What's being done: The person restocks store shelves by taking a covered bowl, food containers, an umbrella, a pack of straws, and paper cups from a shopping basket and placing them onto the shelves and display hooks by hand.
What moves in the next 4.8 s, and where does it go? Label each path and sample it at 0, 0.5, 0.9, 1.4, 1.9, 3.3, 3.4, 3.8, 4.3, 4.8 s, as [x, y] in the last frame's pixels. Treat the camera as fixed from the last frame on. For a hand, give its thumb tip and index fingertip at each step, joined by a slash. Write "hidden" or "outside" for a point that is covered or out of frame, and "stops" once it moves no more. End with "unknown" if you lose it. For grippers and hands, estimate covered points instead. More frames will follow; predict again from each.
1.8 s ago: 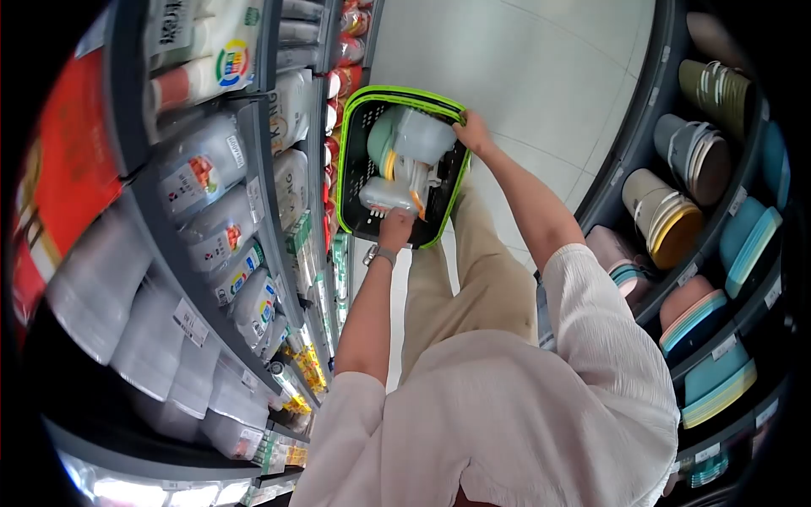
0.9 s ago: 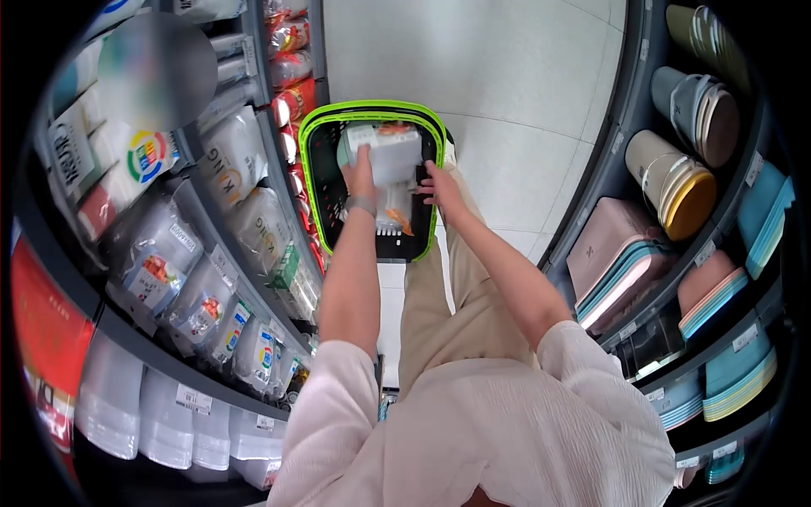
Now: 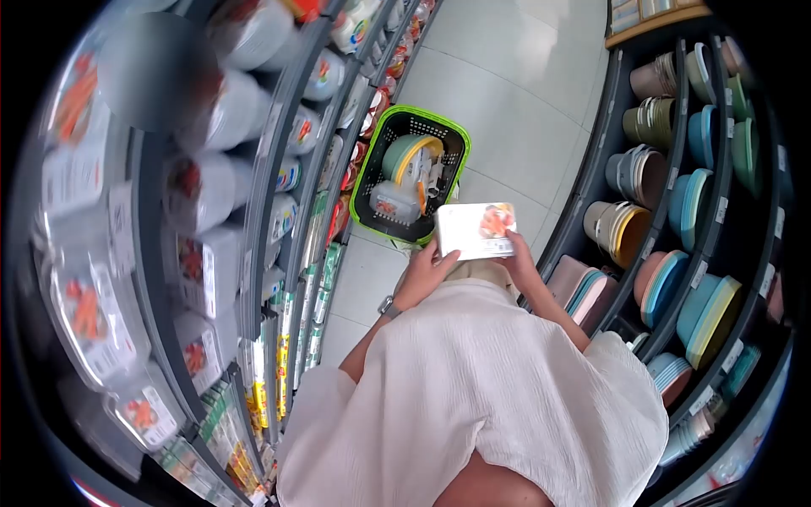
rectangular pack of clear food containers: [476, 231] [424, 254] [333, 295] [322, 322] [322, 312] [216, 320] [213, 308] [200, 303] stops
left hand: [457, 253]/[449, 236] [369, 286]/[376, 266] [294, 344]/[276, 306] [301, 373]/[263, 342] [299, 362]/[272, 333] [243, 373]/[227, 372] [232, 363]/[217, 363] [217, 348]/[195, 362] [208, 351]/[187, 366] [215, 351]/[188, 371]
right hand: [508, 233]/[498, 228] [465, 272]/[469, 246] [387, 333]/[398, 275] [376, 365]/[381, 314] [374, 345]/[376, 311] [237, 310]/[198, 290] [230, 296]/[196, 277] [205, 293]/[177, 278] [190, 283]/[175, 267] [195, 286]/[181, 274]

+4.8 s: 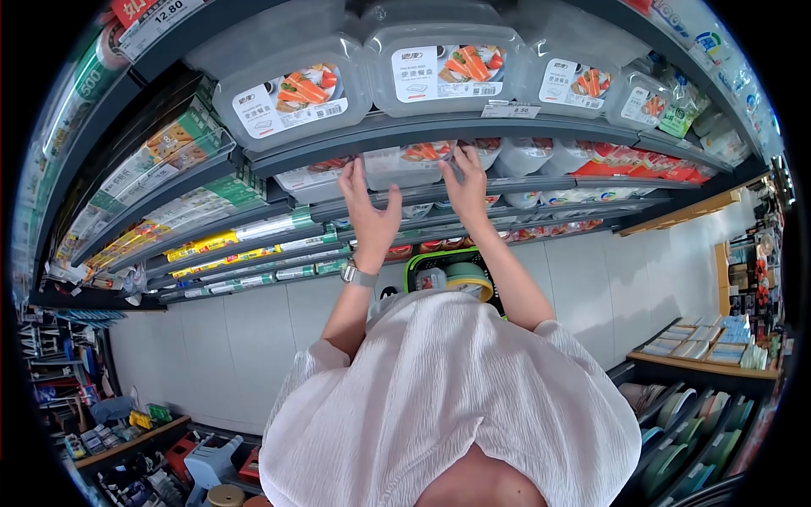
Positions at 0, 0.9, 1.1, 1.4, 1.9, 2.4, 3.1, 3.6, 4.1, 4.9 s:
octagonal pack of clear food containers: [431, 280] [431, 280] [431, 280] [431, 280] [431, 280] [431, 280] [431, 280] [435, 292] [434, 291] [543, 291]
left hand: [391, 187]/[359, 158] [384, 214]/[375, 196] [388, 268]/[382, 262] [352, 322]/[348, 320] [368, 295]/[363, 300] [434, 312]/[431, 313] [435, 294]/[433, 290] [434, 274]/[441, 264] [439, 277]/[443, 262] [548, 296]/[535, 277]
right hand: [444, 163]/[451, 150] [448, 180]/[457, 169] [455, 230]/[456, 225] [484, 328]/[483, 330] [459, 393]/[454, 395] [492, 361]/[486, 362] [447, 308]/[447, 314] [436, 303]/[438, 309] [436, 303]/[438, 312] [588, 291]/[589, 285]

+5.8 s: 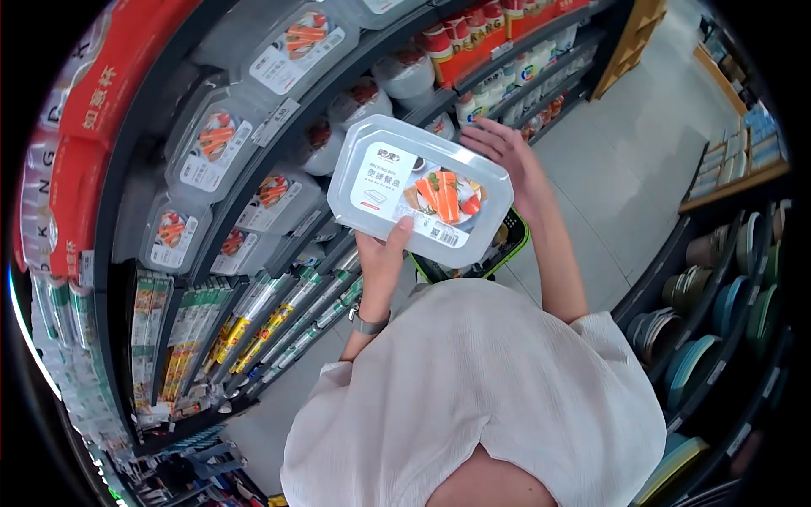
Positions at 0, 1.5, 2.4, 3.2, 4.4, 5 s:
black shopping basket with green handle: [482, 250] [482, 250] [482, 250] [482, 250] [486, 229] [490, 222]
octagonal pack of clear food containers: [419, 190] [192, 170] [165, 142] [179, 136] hidden hidden
left hand: [409, 219]/[385, 196] [189, 251]/[165, 250] [140, 189]/[132, 197] [264, 202]/[254, 196] [364, 359]/[353, 361] [358, 358]/[346, 359]
right hand: [504, 134]/[474, 123] [221, 182]/[241, 114] [162, 138]/[180, 95] [338, 142]/[336, 129] [521, 240]/[523, 245] [526, 228]/[531, 231]

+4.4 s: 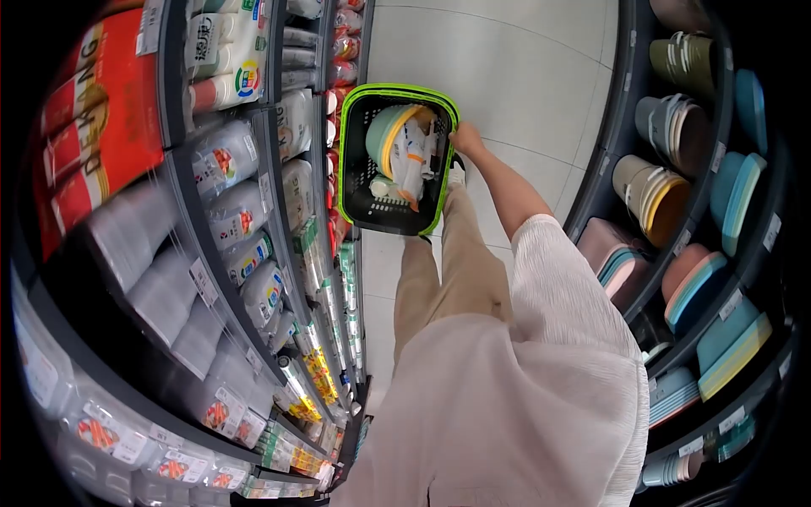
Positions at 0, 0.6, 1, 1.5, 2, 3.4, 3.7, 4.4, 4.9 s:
black shopping basket with green handle: [398, 160] [393, 155] [395, 169] [391, 242] [381, 241] [451, 253] [449, 236] [452, 237] [465, 250]
left hand: [398, 372]/[392, 376] [392, 379]/[385, 382] [379, 360]/[370, 359] [332, 349]/[299, 345] [341, 340]/[334, 337] [455, 359]/[443, 353] [451, 350]/[439, 346] [454, 353]/[444, 349] [452, 364]/[440, 357]
right hand: [450, 134]/[456, 134] [443, 116]/[452, 114] [416, 197]/[423, 188] [384, 349]/[391, 338] [404, 345]/[407, 339] [509, 355]/[513, 350] [504, 342]/[508, 336] [508, 345]/[513, 339] [506, 361]/[510, 355]

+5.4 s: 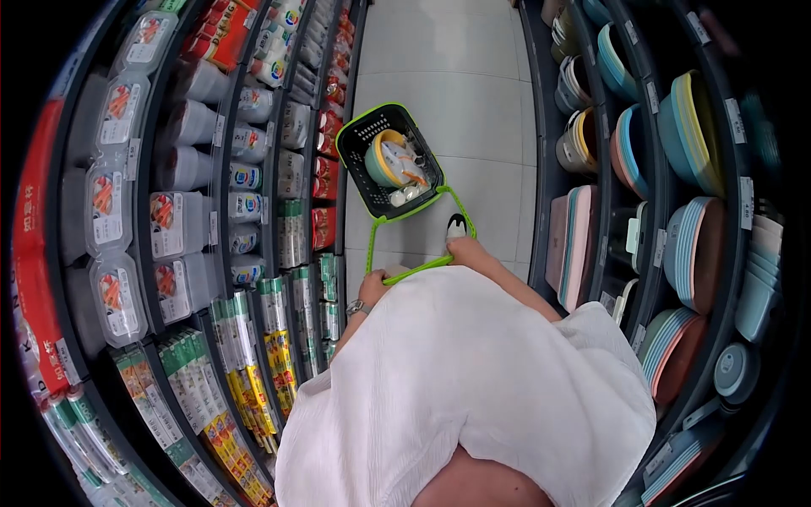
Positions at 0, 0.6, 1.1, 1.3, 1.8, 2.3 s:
black shopping basket with green handle: [390, 162] [360, 210] [367, 241] [373, 260] [416, 302] [418, 348]
left hand: [399, 282]/[386, 279] [363, 324]/[358, 320] [370, 351]/[366, 347] [384, 360]/[378, 355] [420, 395]/[420, 390] [413, 419]/[410, 416]
right hand: [449, 262]/[455, 255] [419, 312]/[422, 307] [427, 336]/[429, 332] [436, 344]/[439, 339] [475, 385]/[477, 381] [463, 412]/[466, 407]

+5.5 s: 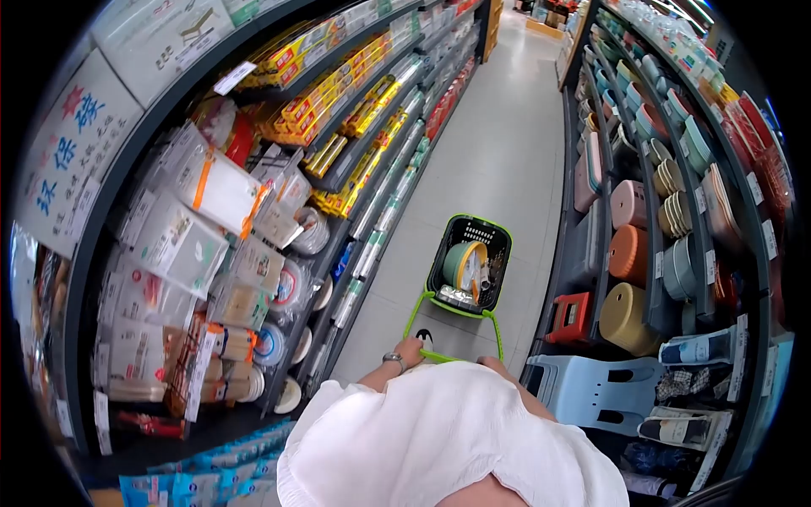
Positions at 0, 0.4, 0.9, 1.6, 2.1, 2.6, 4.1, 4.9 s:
black shopping basket with green handle: [470, 265] [467, 300] [465, 323] [415, 357] [407, 364] [415, 383] [491, 451] [497, 444]
left hand: [422, 355]/[419, 351] [418, 404]/[414, 397] [396, 420]/[395, 413] [331, 405]/[334, 400] [330, 421]/[332, 413] [341, 434]/[341, 428] [401, 480]/[404, 476] [415, 478]/[415, 472]
right hand: [475, 374]/[478, 371] [470, 411]/[471, 409] [450, 431]/[452, 427] [379, 442]/[383, 438] [384, 456]/[389, 453] [401, 472]/[405, 470] outside [487, 503]/[490, 498]

